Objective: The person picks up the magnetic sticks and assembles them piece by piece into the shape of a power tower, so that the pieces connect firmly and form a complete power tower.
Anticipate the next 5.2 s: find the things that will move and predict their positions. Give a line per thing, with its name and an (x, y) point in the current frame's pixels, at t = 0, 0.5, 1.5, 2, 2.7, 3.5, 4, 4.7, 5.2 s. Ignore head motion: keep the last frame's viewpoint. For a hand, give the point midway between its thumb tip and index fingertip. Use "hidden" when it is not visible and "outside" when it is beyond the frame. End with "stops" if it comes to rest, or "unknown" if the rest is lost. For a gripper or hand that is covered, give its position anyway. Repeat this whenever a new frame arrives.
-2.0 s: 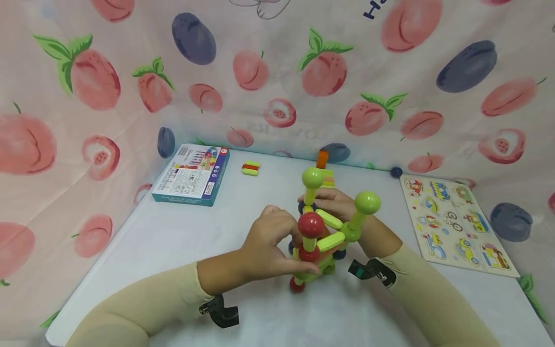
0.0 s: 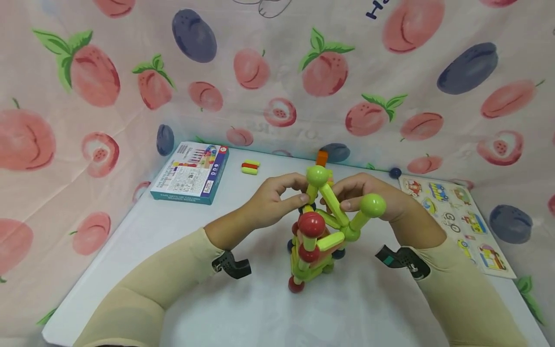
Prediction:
magnetic stick-and-ball tower: (317, 241) (317, 241) (324, 243) (322, 241) (323, 242) (323, 241) (323, 242) (316, 233) (312, 230)
long green magnetic stick: (334, 204) (333, 206) hidden hidden hidden hidden hidden (320, 214) (312, 205)
long yellow magnetic stick: (326, 182) (326, 182) (326, 182) (334, 177) (344, 172) (344, 204) (344, 204) (326, 194) (327, 189)
left hand: (312, 194) (306, 201) (308, 224) (320, 193) (321, 194) (322, 195) (316, 202) (300, 208) (302, 196)
right hand: (333, 204) (349, 223) (322, 191) (323, 188) (342, 184) (349, 215) (358, 226) (337, 203) (340, 209)

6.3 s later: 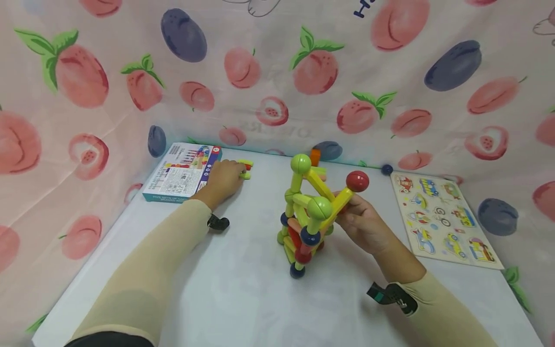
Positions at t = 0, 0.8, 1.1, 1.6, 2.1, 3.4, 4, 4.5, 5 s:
long yellow magnetic stick: (319, 185) (320, 188) (320, 188) (317, 185) (318, 185) (297, 201) stops
short light-green magnetic stick: (245, 176) (335, 171) (333, 175) (326, 171) (326, 171) (302, 185) stops
short red magnetic stick: (245, 168) (245, 168) (245, 168) (245, 168) (245, 168) (245, 168) (244, 170) (299, 143) (325, 169)
left hand: (248, 175) (336, 169) (333, 173) (328, 154) (296, 177) unknown
right hand: (336, 203) (349, 191) (360, 178) (355, 175) (346, 218) (331, 200) stops

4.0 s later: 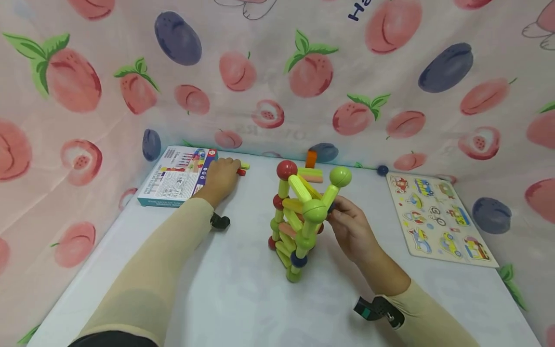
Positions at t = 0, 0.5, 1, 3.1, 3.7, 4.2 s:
short light-green magnetic stick: (299, 189) (299, 189) (300, 190) (330, 191) stops
short red magnetic stick: (240, 173) (296, 145) (323, 172) (300, 186) stops
short light-green magnetic stick: (244, 166) (244, 166) (244, 166) (244, 166) (242, 167) (302, 143)
left hand: (241, 169) (295, 148) (319, 171) unknown

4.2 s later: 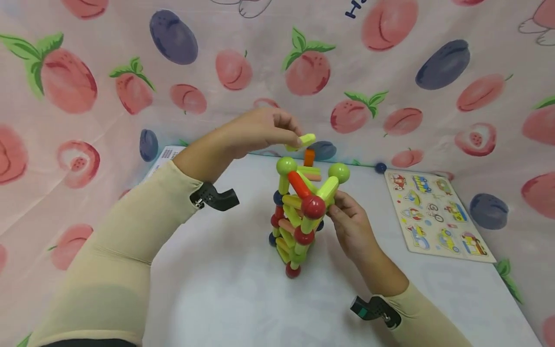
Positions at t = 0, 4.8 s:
short light-green magnetic stick: (328, 190) (324, 173)
short red magnetic stick: (299, 185) (313, 191)
short light-green magnetic stick: (301, 142) (299, 172)
long peach magnetic stick: (312, 177) (316, 126)
left hand: (300, 143) (309, 153)

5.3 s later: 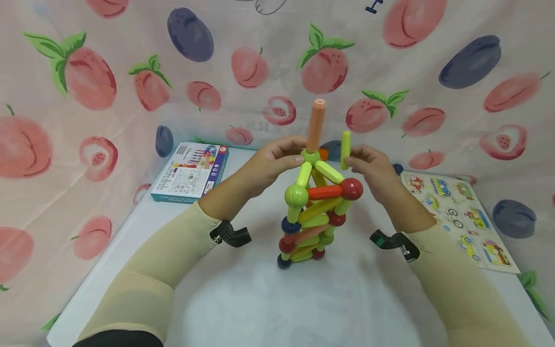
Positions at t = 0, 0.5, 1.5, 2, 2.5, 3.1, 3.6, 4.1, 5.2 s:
magnetic stick-and-ball tower: (311, 218) (303, 229) (305, 234) (304, 234) (303, 232) (303, 232) (302, 231) (304, 230) (314, 209)
short light-green magnetic stick: (329, 173) (318, 181) (317, 183) (317, 182) (317, 182) (315, 181) (312, 181) (312, 181) (338, 164)
short red magnetic stick: (325, 193) (334, 203) (334, 203) (334, 202) (334, 203) (332, 206) (335, 203) (339, 200) (340, 179)
short light-green magnetic stick: (304, 175) (303, 199) (303, 199) (303, 195) (302, 194) (302, 193) (301, 193) (304, 199) (310, 174)
long peach magnetic stick: (316, 125) (292, 147) (292, 148) (292, 148) (292, 148) (293, 148) (293, 148) (293, 147) (307, 124)
long green magnetic stick: (345, 150) (363, 149) (359, 151) (359, 152) (359, 151) (365, 133) (361, 147) (359, 152) (367, 136)
long green magnetic stick: hidden (320, 169) (320, 169) (320, 169) (328, 164) (349, 172) (329, 193) (329, 192) (325, 162)
left hand: (309, 154) (291, 175) (310, 216) (325, 225) (325, 225) (326, 225) (324, 225) (287, 183) (302, 152)
right hand: (344, 157) (359, 158) (341, 157) (328, 176) (335, 168) (348, 180) (329, 204) (364, 177) (364, 163)

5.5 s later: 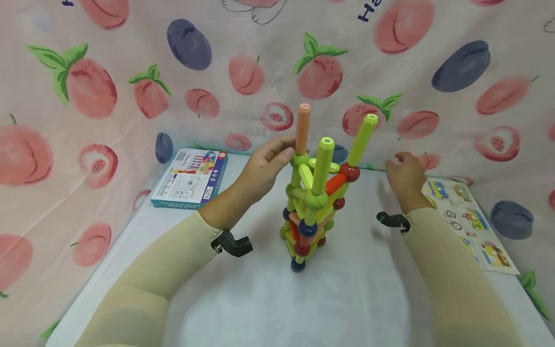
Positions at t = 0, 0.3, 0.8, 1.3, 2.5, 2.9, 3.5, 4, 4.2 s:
long peach magnetic stick: (303, 129) (303, 129) (306, 129) (309, 130) (312, 147) (312, 148) hidden hidden hidden
long green magnetic stick: (362, 140) (361, 140) (362, 140) (362, 141) (345, 142) (345, 141) (345, 141) (345, 144) (346, 147)
dark blue magnetic ball: (392, 173) (392, 172) (385, 155) (330, 87) (341, 108) (341, 109) (340, 112) stops
left hand: (299, 146) (303, 144) (305, 146) (307, 147) (341, 108) (340, 108) (338, 111) (337, 116) (327, 116)
right hand: (392, 157) (393, 173) (386, 150) (337, 84) (342, 140) (334, 164) (325, 161) (327, 161) (355, 156)

